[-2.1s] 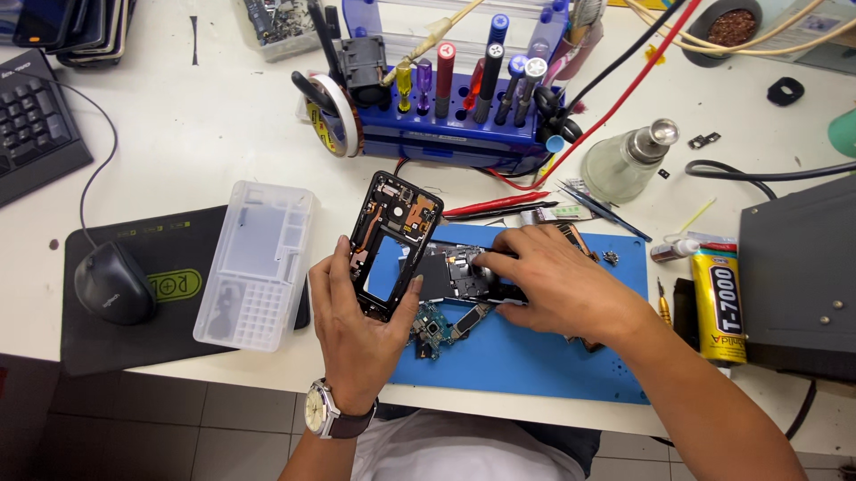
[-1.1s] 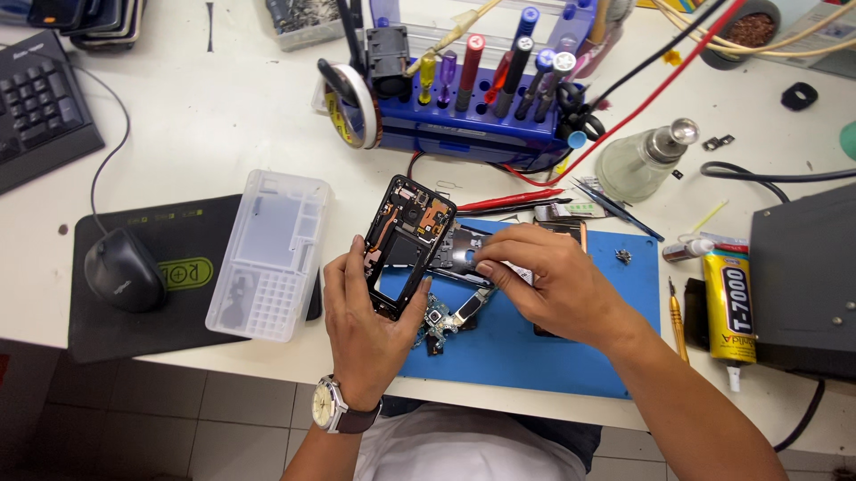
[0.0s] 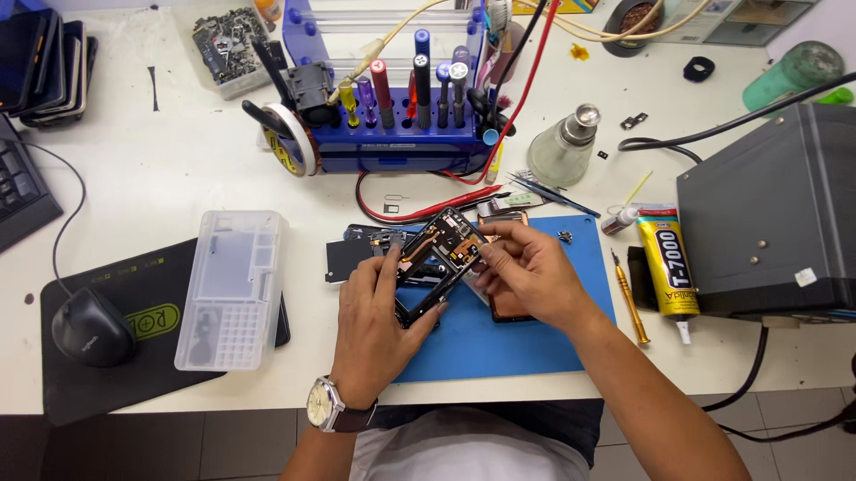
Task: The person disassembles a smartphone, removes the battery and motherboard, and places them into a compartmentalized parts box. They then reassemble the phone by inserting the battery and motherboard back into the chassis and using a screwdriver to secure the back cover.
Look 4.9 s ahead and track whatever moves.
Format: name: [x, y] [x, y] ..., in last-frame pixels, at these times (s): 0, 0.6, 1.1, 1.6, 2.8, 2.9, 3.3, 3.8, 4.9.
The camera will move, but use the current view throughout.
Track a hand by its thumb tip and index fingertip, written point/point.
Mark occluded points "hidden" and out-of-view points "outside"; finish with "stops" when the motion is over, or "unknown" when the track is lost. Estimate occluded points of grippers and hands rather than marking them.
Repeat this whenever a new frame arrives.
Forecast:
black phone midframe: [436, 265] [417, 251] [385, 250] [363, 250] [366, 256] [376, 260] [427, 265] [452, 301] [536, 321]
copper-backed phone screen: [508, 270] [508, 270] [508, 270] [508, 270] [508, 270] [508, 270] [508, 262] [554, 258] [586, 237]
blue-green phone motherboard: [417, 322] [417, 322] [406, 328] [402, 287] [379, 261] [385, 261] [383, 251] stops
left hand: [438, 305]/[398, 242] [428, 291]/[373, 230] [402, 288]/[336, 232] [385, 286]/[305, 231] [387, 289]/[311, 245] [397, 293]/[324, 246] [439, 301]/[379, 244] [449, 338]/[413, 272] [545, 356]/[525, 287]
right hand: [483, 246]/[476, 229] [501, 244]/[495, 225] [425, 332]/[423, 308] [419, 311]/[422, 299] [405, 262]/[410, 254] [410, 266]/[426, 260] [484, 305]/[520, 244] [555, 310]/[574, 236] [563, 291]/[621, 214]

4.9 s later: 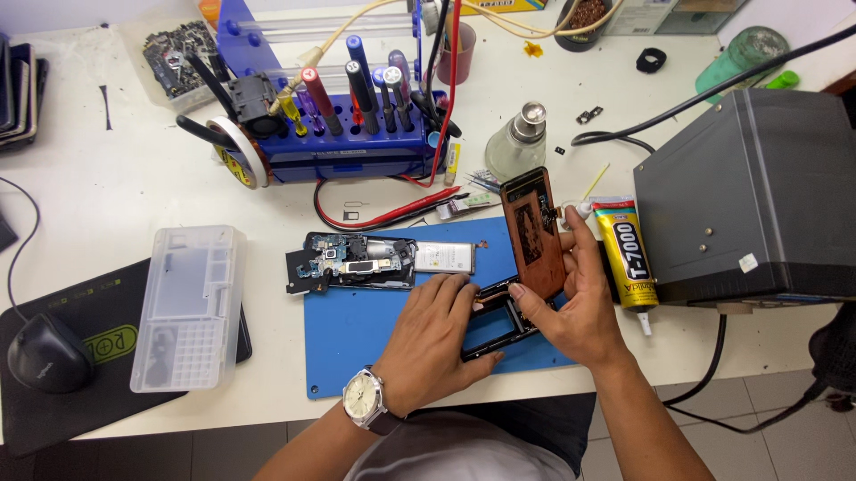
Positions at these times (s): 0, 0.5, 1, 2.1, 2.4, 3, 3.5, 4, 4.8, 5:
black phone midframe: [492, 321] [433, 328] [439, 321] [435, 322] [429, 326] [428, 327] [434, 303] [437, 299] [444, 293] [435, 307]
copper-backed phone screen: [534, 234] [480, 252] [451, 249] [497, 244] [448, 246] [416, 248] [418, 239] stops
left hand: [502, 355]/[480, 287] [437, 363]/[419, 298] [436, 355]/[424, 292] [415, 358]/[406, 301] [407, 362]/[401, 303] [404, 360]/[391, 300] [391, 302]/[398, 295] [393, 331]/[398, 319] [412, 350]/[405, 328] [448, 375]/[417, 287]
right hand: [516, 289]/[568, 209] [489, 305]/[495, 224] [462, 292]/[458, 212] [502, 290]/[501, 225] [466, 283]/[443, 230] [448, 277]/[439, 246] [491, 289]/[490, 286] [493, 326]/[512, 314] [506, 292]/[505, 256] [483, 303]/[480, 272]

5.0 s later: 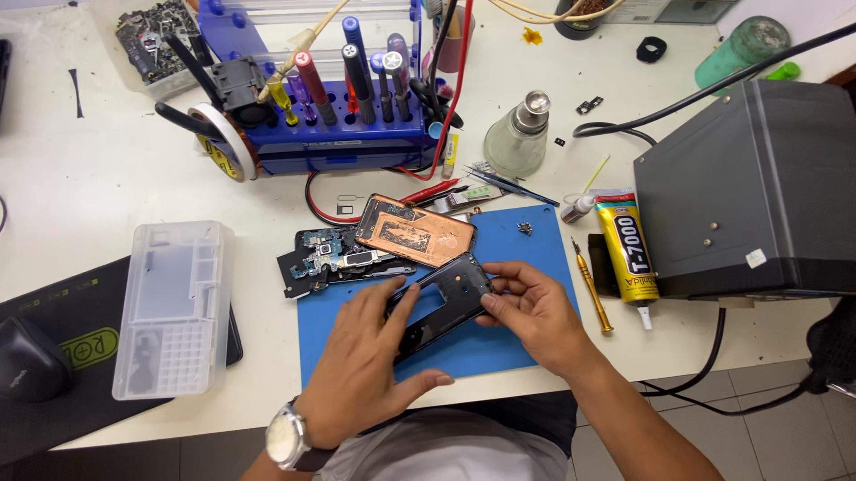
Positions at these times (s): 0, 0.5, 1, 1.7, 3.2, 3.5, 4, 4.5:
black phone midframe: [436, 306] [468, 314] [480, 304] [466, 303] [434, 320] [434, 320] [434, 320] [437, 307]
dark blue tweezers: [515, 187] [515, 187] [518, 189] [499, 173] [448, 288] [449, 285] [448, 286] [500, 263]
left hand: [451, 376]/[417, 286] [479, 353]/[462, 290] [494, 338]/[474, 283] [479, 336]/[454, 282] [416, 264]/[418, 267] [408, 263]/[416, 266] [424, 292]/[418, 286] [427, 335]/[411, 280]
right hand: [484, 301]/[480, 268] [508, 307]/[509, 273] [520, 207]/[517, 200] [512, 182]/[517, 195] [462, 292]/[440, 291] [466, 295]/[448, 292] [457, 297]/[449, 277] [504, 265]/[490, 258]

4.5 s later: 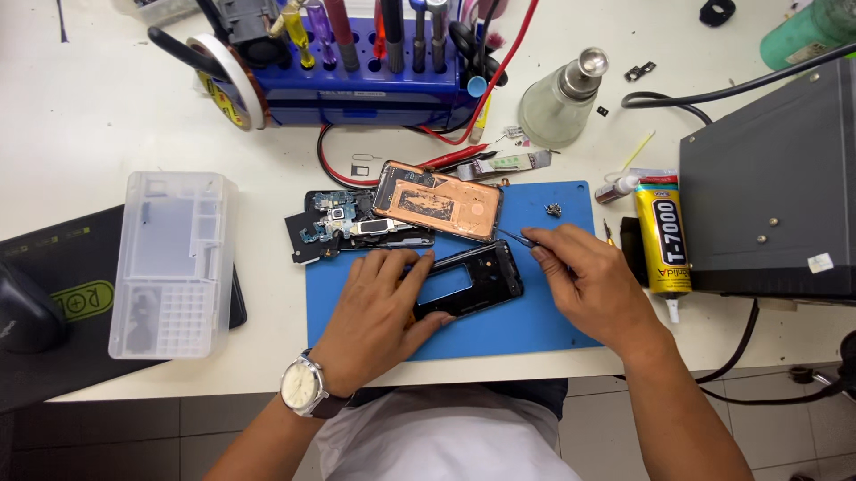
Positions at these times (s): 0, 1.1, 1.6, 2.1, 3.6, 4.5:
black phone midframe: [459, 286] [427, 296] [427, 266] [404, 263] [418, 305] [439, 310]
dark blue tweezers: [532, 244] [513, 284] [537, 248] [465, 284] [514, 293] [523, 295]
left hand: [446, 314]/[433, 255] [457, 337]/[468, 302] [440, 287]/[454, 238] [419, 268]/[427, 226] [462, 342]/[479, 315] [487, 334]/[483, 289]
right hand: [538, 247]/[522, 239] [510, 289]/[503, 277] [535, 256]/[531, 238] [460, 284]/[452, 265] [518, 296]/[513, 286] [521, 302]/[529, 298]

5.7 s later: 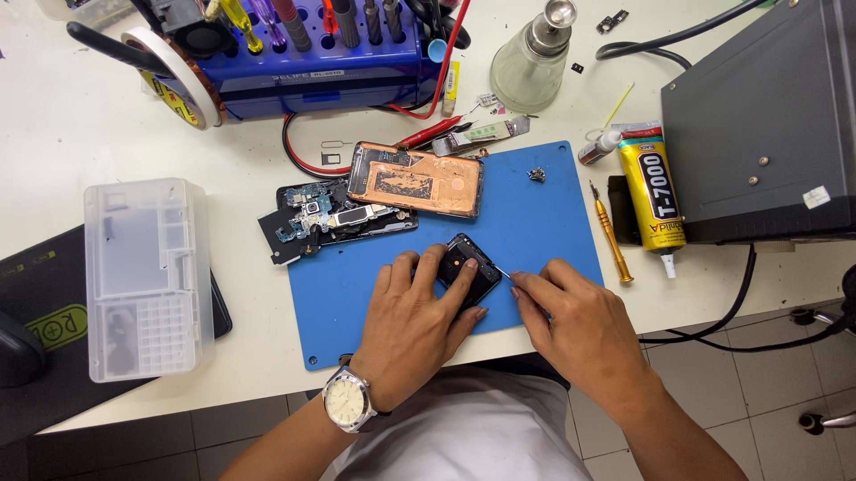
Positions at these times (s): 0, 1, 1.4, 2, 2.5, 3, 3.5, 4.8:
dark blue tweezers: [515, 281] [499, 272] [504, 273] [503, 271] [492, 260] [500, 271] [491, 261] [511, 277]
right hand: [520, 293]/[512, 279] [499, 282]/[498, 266] [504, 287]/[504, 272] [506, 287]/[504, 270] [493, 274]/[496, 268] [504, 287]/[501, 269] [493, 279]/[491, 263] [514, 287]/[512, 270]

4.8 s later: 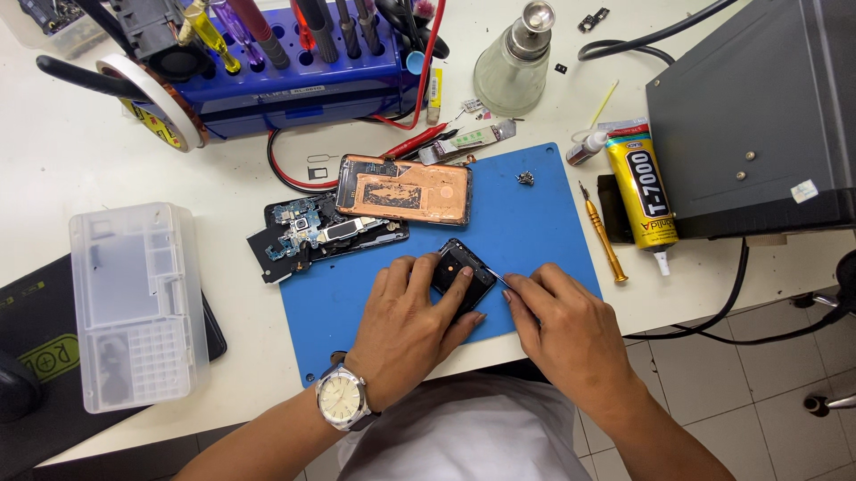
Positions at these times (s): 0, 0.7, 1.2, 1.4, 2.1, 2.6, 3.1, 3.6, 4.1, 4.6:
dark blue tweezers: [506, 283] [504, 282] [500, 271] [499, 280] [491, 271] [494, 272] [486, 266] [486, 265] [479, 260] [478, 256]
right hand: [509, 294]/[506, 277] [508, 296]/[504, 277] [504, 283]/[499, 262] [502, 293]/[498, 275] [494, 281]/[487, 261] [498, 286]/[492, 264] [492, 280]/[485, 259] [489, 281]/[487, 262] [485, 275]/[480, 254] [482, 272]/[481, 256]

